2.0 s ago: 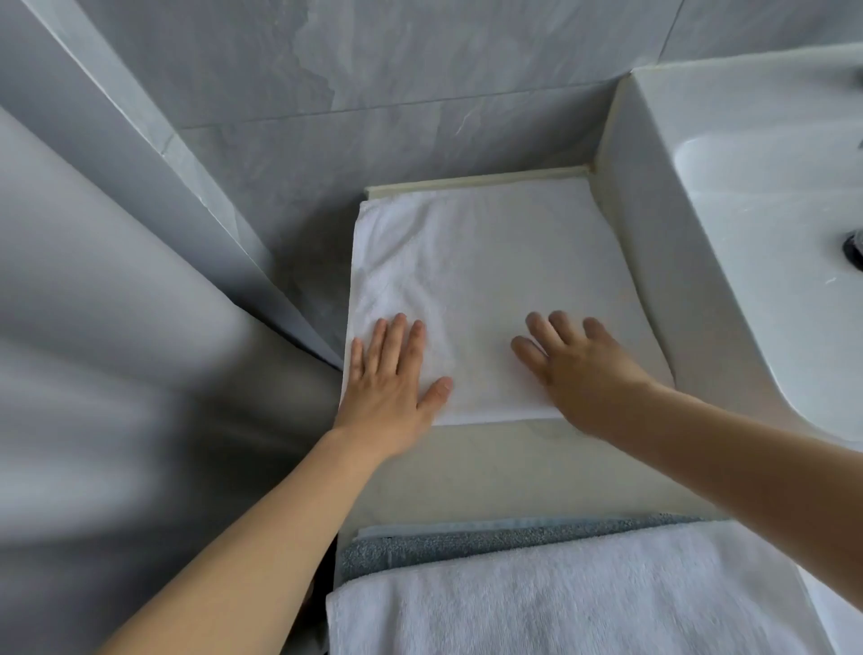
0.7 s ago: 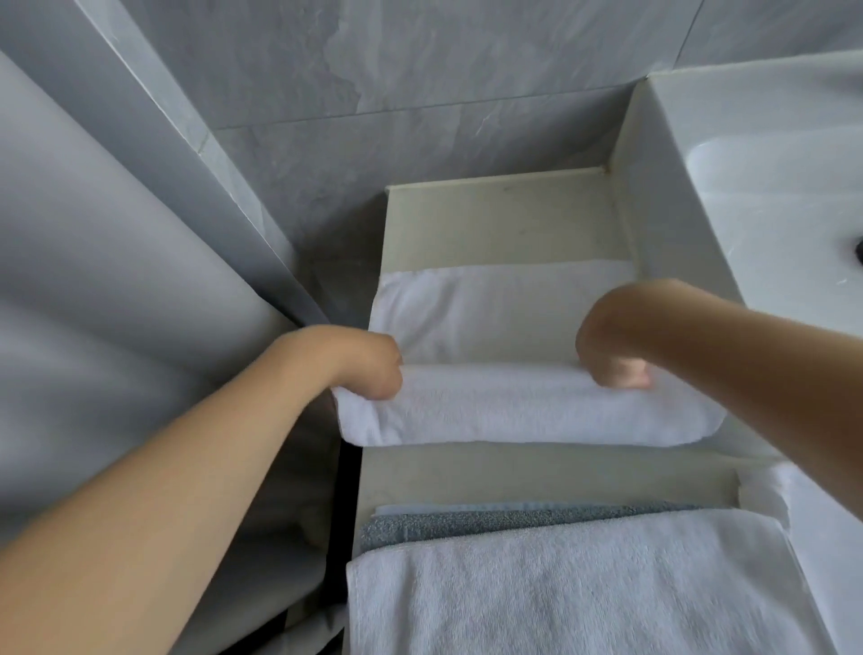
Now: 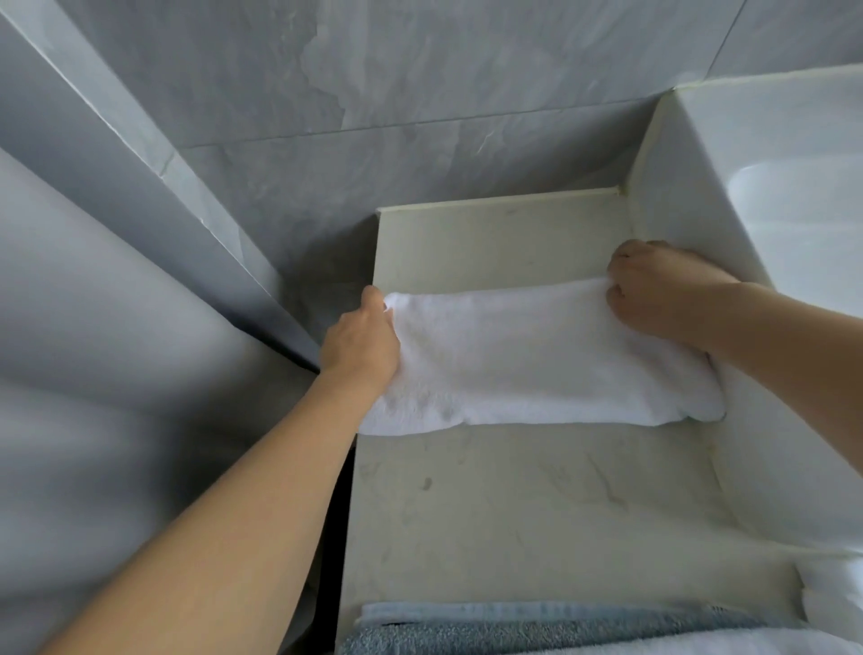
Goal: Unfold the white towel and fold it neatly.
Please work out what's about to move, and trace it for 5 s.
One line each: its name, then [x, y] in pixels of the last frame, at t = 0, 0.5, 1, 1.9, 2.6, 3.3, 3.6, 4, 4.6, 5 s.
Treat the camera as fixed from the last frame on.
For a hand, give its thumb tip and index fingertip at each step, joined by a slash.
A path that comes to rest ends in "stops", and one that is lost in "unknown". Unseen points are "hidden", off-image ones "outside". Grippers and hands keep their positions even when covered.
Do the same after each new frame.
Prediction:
small white towel: [533, 358] [526, 356] [527, 360] [511, 346] [510, 296] [514, 306] [512, 301] [503, 293] [500, 282] [499, 268]
left hand: [385, 300]/[373, 306] [377, 318]/[365, 325] [395, 368]/[402, 360] [433, 357]/[422, 325] [432, 316]/[426, 275] [503, 316]/[505, 278] [502, 325]/[505, 280] [498, 347]/[498, 326] [497, 342]/[508, 339] [497, 289]/[472, 249]
right hand: [617, 282]/[625, 282] [564, 285]/[550, 266] [446, 290]/[447, 261] [465, 254]/[462, 242] [611, 350]/[654, 315] [644, 360]/[628, 326] [585, 292]/[591, 256] [569, 281]/[574, 240] [567, 269]/[568, 228] [561, 253]/[569, 212]

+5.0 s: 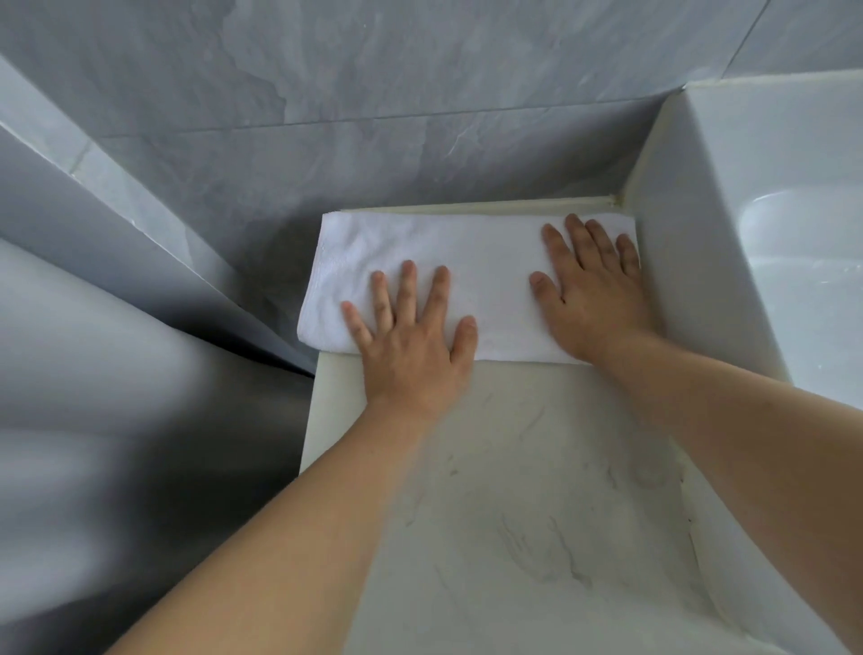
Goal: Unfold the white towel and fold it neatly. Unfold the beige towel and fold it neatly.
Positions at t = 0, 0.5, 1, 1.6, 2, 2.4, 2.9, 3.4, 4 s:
small white towel: [472, 285] [478, 264] stops
left hand: [464, 317]/[439, 266] [411, 293]/[374, 254] [410, 293]/[377, 256] [427, 438]/[412, 373] [432, 441]/[416, 372] [473, 546]/[461, 449] outside outside outside
right hand: [541, 274]/[554, 224] [543, 244]/[556, 200] [512, 411]/[529, 349] [512, 415]/[530, 355] [516, 442]/[531, 379] outside/[659, 625] outside outside outside

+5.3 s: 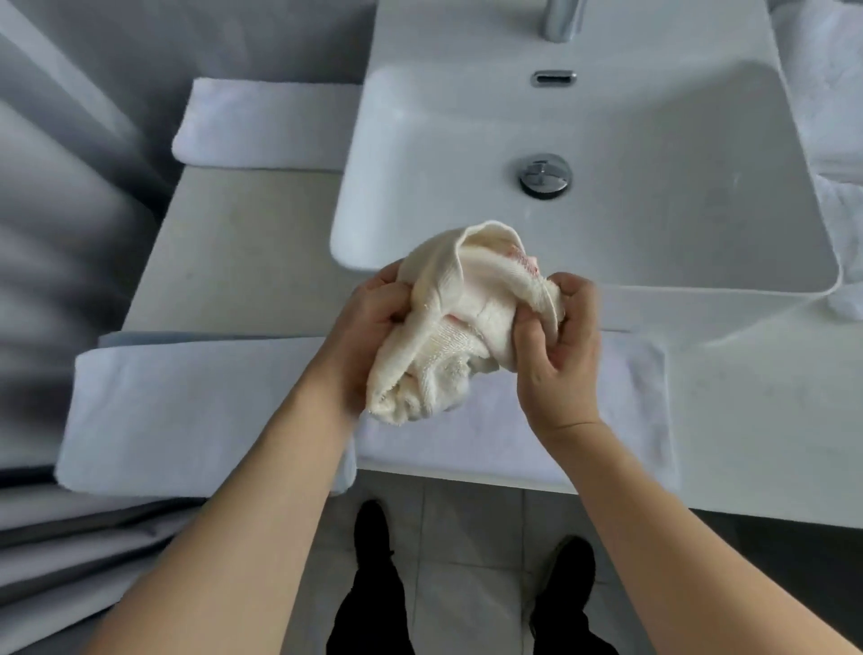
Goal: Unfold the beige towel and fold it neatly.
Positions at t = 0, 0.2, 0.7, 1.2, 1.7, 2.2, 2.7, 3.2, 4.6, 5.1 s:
beige towel with red stripe: [456, 313] [249, 284] [202, 290] [215, 280] [225, 220] [191, 216] [209, 221] [249, 228] [242, 230] [229, 270]
left hand: [430, 293]/[460, 276] [241, 267]/[243, 271] [158, 282]/[176, 306] [163, 286]/[178, 310] [240, 236]/[247, 215] [207, 192]/[226, 204] [208, 175]/[228, 180] [259, 195]/[261, 187] [211, 189]/[213, 204] [190, 198]/[204, 205]
right hand: [528, 311]/[538, 296] [327, 272]/[331, 256] [260, 278]/[272, 272] [281, 260]/[307, 261] [312, 243]/[328, 244] [305, 247]/[329, 243] [290, 252]/[328, 243] [302, 264]/[330, 240] [273, 221]/[279, 236] [210, 244]/[251, 267]

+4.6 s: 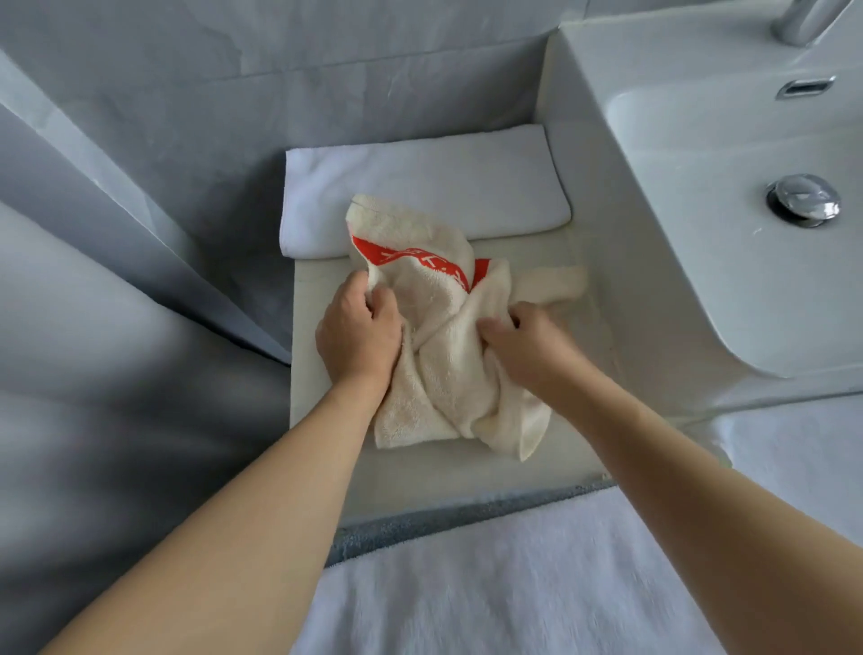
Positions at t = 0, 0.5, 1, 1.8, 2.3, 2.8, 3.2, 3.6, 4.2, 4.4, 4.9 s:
beige towel with red stripe: [452, 338] [470, 399] [461, 224] [445, 266] [448, 266] [455, 281] [464, 283] [472, 309] [509, 380] [505, 438] [501, 485]
left hand: [376, 289]/[379, 308] [364, 306]/[371, 311] [292, 145]/[268, 137] [402, 329]/[414, 302] [399, 340]/[400, 301] [366, 321]/[367, 363] [380, 329]/[393, 318] [474, 422]/[449, 378] [352, 336]/[398, 332] [345, 472]/[354, 442] [366, 651]/[326, 561]
right hand: [483, 316]/[491, 334] [450, 371]/[481, 387] [577, 113]/[606, 58] [466, 258]/[464, 217] [493, 250]/[480, 230] [529, 417]/[563, 372] [588, 317]/[552, 325] [534, 405]/[539, 385] [659, 390]/[670, 423] [695, 516]/[668, 537] [790, 642]/[757, 602]

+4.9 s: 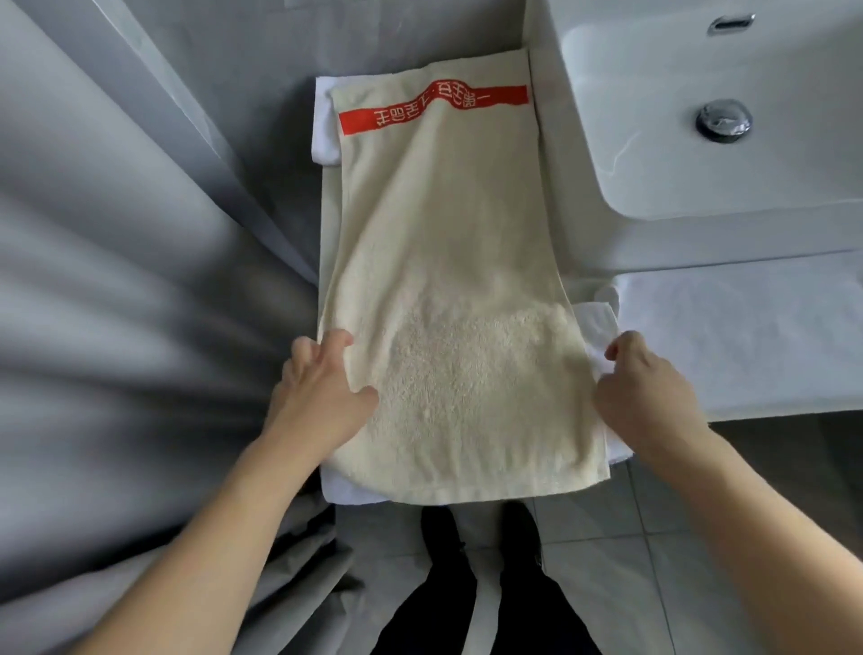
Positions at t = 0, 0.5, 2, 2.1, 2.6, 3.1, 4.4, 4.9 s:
beige towel with red stripe: [456, 290] [450, 292] [446, 244] [443, 239] [442, 217] [458, 183] [450, 170] [443, 168]
left hand: [368, 386]/[345, 336] [369, 401]/[382, 377] [318, 297]/[326, 315] [316, 269]/[329, 281] [334, 225]/[343, 240] [350, 105]/[349, 112] [349, 99]/[342, 109] [341, 85]/[340, 101]
right hand: [621, 379]/[611, 366] [573, 395]/[588, 359] [547, 280]/[541, 287] [526, 237]/[516, 242] [509, 211]/[506, 213] [494, 63]/[495, 50] [496, 63]/[498, 64] [447, 83]/[450, 74]

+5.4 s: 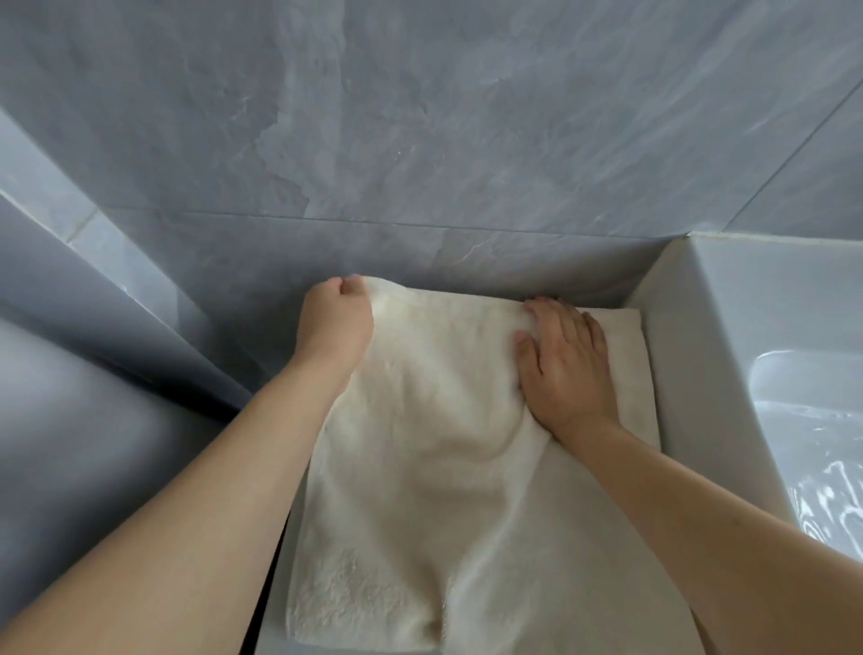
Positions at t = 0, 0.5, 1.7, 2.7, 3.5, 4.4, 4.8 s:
left hand: [350, 277]/[363, 305] [361, 300]/[353, 308] [348, 288]/[338, 292] [360, 492]/[327, 524] [341, 591]/[324, 603] [284, 565]/[276, 519] [504, 412]/[499, 358]
right hand: [527, 333]/[532, 306] [533, 322]/[539, 310] [500, 380]/[504, 335] [526, 383]/[536, 337] [556, 577]/[570, 499] [568, 578]/[573, 502] [573, 576]/[581, 500]

